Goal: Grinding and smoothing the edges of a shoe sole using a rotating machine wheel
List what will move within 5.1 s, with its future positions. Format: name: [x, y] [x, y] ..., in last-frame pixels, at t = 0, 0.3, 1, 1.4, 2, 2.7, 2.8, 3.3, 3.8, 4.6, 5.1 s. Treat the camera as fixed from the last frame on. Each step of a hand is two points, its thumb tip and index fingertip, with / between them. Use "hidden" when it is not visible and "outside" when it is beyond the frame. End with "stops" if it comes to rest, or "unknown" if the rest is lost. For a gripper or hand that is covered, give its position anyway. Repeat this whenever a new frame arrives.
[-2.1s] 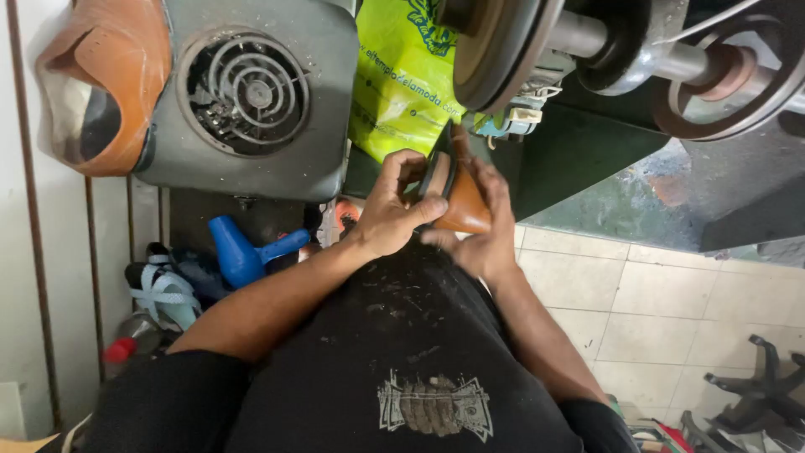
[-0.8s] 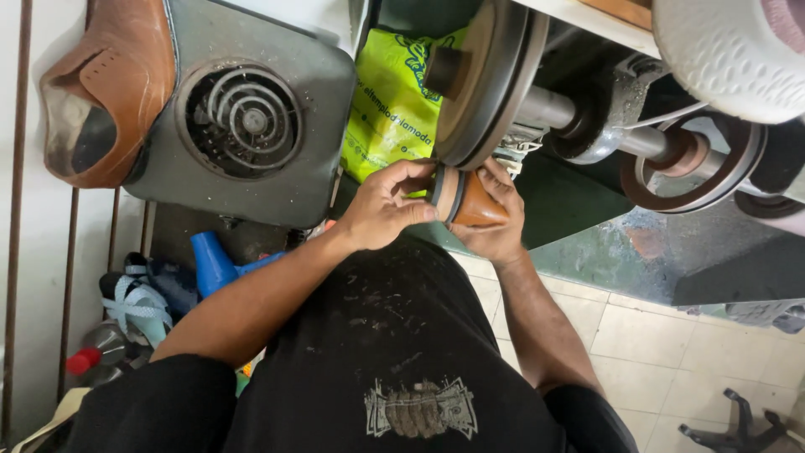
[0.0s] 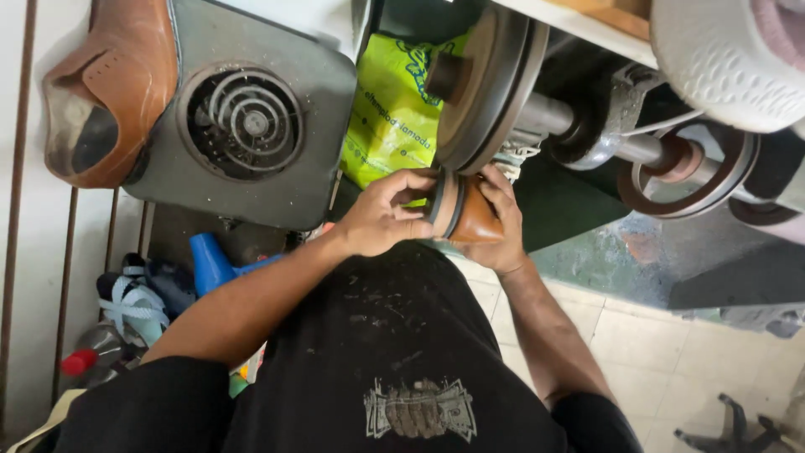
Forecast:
left hand: [434, 230]/[433, 188] [435, 240]/[435, 191] [441, 232]/[442, 186] [441, 229]/[441, 186] [442, 223]/[443, 185] [439, 220]/[441, 182] [442, 227]/[440, 183] [442, 212]/[440, 174] [441, 227]/[440, 185] [435, 239]/[436, 191] [438, 225]/[439, 179]
right hand: [448, 242]/[483, 187] [447, 244]/[479, 189] [445, 230]/[485, 180] [440, 227]/[479, 180] [443, 225]/[488, 178] [445, 224]/[484, 177] [445, 224]/[485, 178] [443, 219]/[479, 169] [448, 229]/[486, 181] [447, 243]/[483, 193] [442, 225]/[477, 178]

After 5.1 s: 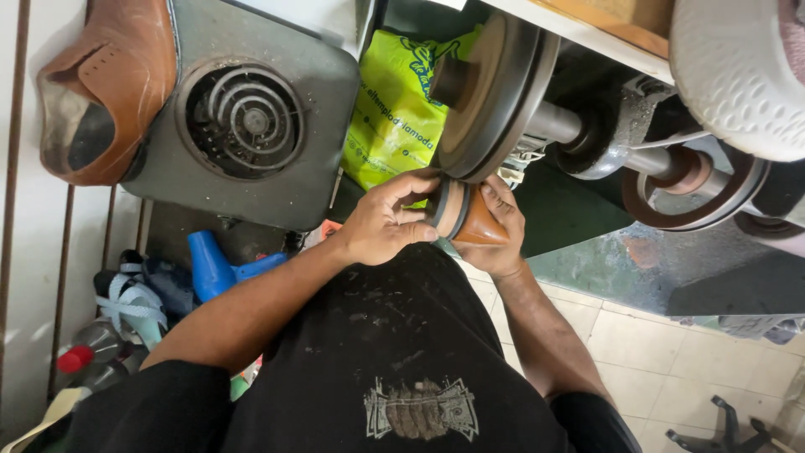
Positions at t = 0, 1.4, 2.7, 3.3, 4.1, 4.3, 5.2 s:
left hand: [440, 234]/[442, 187] [446, 222]/[447, 185] [449, 207]/[450, 182] [443, 223]/[447, 185] [436, 245]/[443, 201] [432, 250]/[437, 208] [442, 221]/[443, 180]
right hand: [443, 233]/[480, 187] [441, 228]/[491, 189] [442, 228]/[484, 192] [439, 231]/[486, 192] [444, 240]/[488, 202] [446, 243]/[486, 210] [444, 220]/[484, 179]

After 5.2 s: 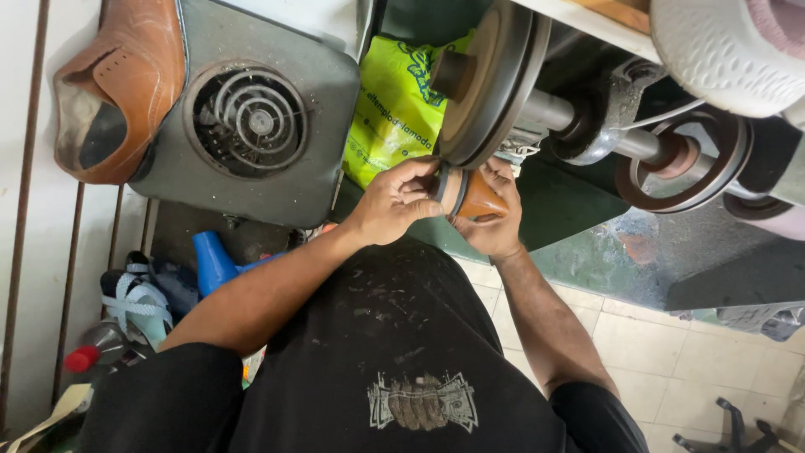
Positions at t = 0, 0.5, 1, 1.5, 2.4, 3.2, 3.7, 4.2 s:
left hand: [443, 209]/[443, 171] [445, 204]/[444, 168] [450, 200]/[453, 167] [447, 207]/[451, 173] [444, 206]/[447, 172] [448, 179]/[444, 163] stops

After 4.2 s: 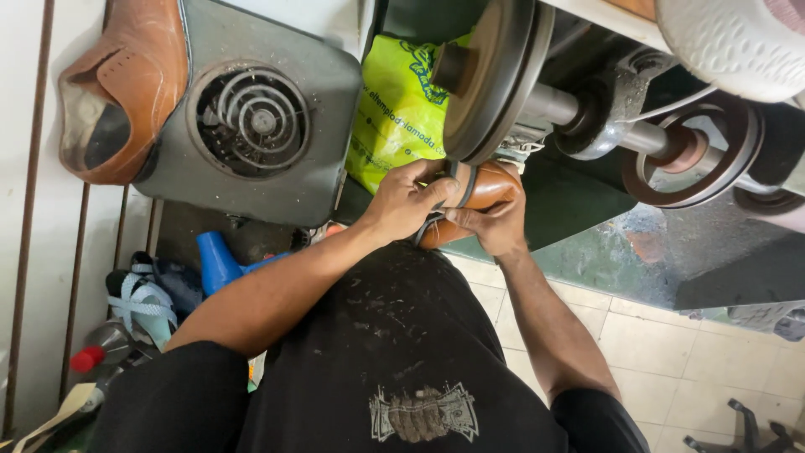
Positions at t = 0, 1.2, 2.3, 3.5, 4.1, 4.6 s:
brown leather shoe: [468, 196] [481, 204] [485, 201] [486, 196] [478, 192] [473, 193]
left hand: [452, 180]/[447, 165] [456, 204]/[452, 177] [455, 207]/[455, 178] [457, 210]/[456, 175] [450, 199]/[450, 169] [448, 189]/[445, 166]
right hand: [443, 214]/[481, 173] [451, 233]/[495, 172] [456, 234]/[492, 180] [457, 226]/[489, 186] [449, 217]/[488, 167] [445, 214]/[481, 174]

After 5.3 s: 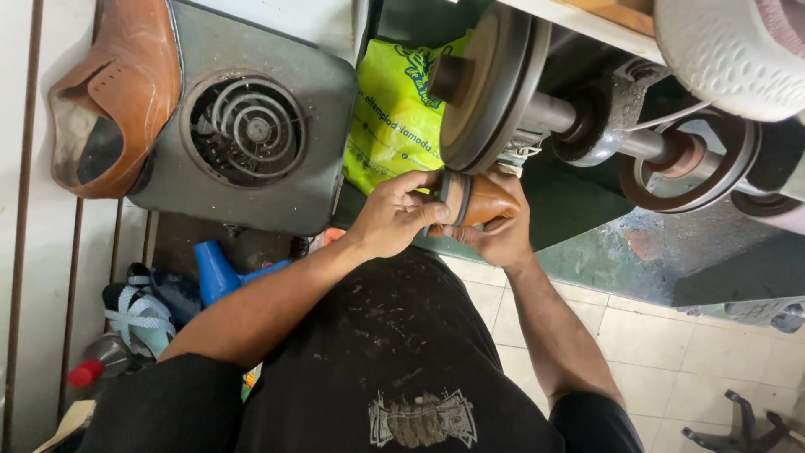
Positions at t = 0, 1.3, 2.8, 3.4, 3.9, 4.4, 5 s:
brown leather shoe: [475, 203] [474, 214] [468, 207] [394, 197] [388, 223] [374, 243] [401, 238]
left hand: [449, 209]/[449, 180] [443, 236]/[446, 188] [438, 226]/[441, 187] [377, 178]/[381, 155] [325, 149]/[365, 148] [378, 172]/[390, 158] [422, 150]/[419, 161]
right hand: [447, 232]/[477, 192] [446, 228]/[486, 187] [451, 222]/[484, 182] [408, 258]/[444, 191] [421, 272]/[400, 236] [419, 207]/[428, 178] [429, 186]/[441, 164]

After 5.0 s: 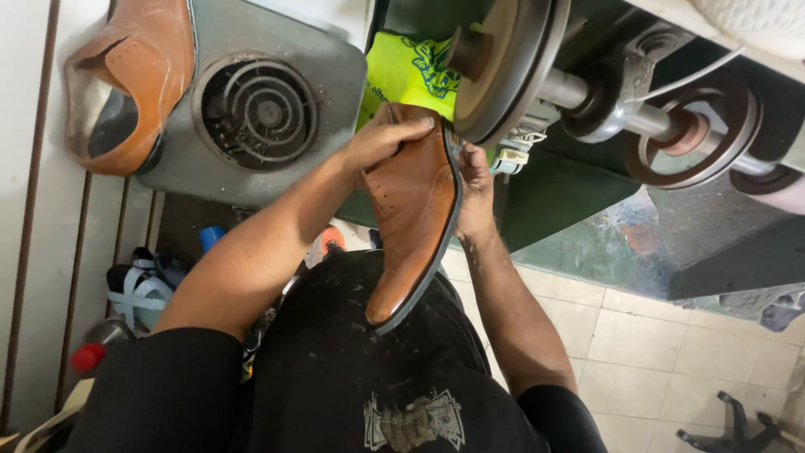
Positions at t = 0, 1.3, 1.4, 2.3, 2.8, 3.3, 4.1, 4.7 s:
brown leather shoe: [415, 214] [427, 209] [427, 206] [428, 215] [426, 221] [429, 222] [422, 223] [421, 230]
left hand: [439, 124]/[435, 136] [451, 123]/[423, 129] [456, 123]/[426, 133] [449, 123]/[423, 120] [451, 121]/[426, 115] [453, 115]/[423, 113] [446, 121]/[421, 117] [441, 128]/[419, 125]
right hand: [442, 163]/[454, 142] [452, 169]/[468, 166] [437, 160]/[453, 151] [446, 160]/[457, 157] [447, 167]/[456, 163] [443, 164]/[453, 162] [443, 167]/[456, 160] [443, 183]/[461, 161]

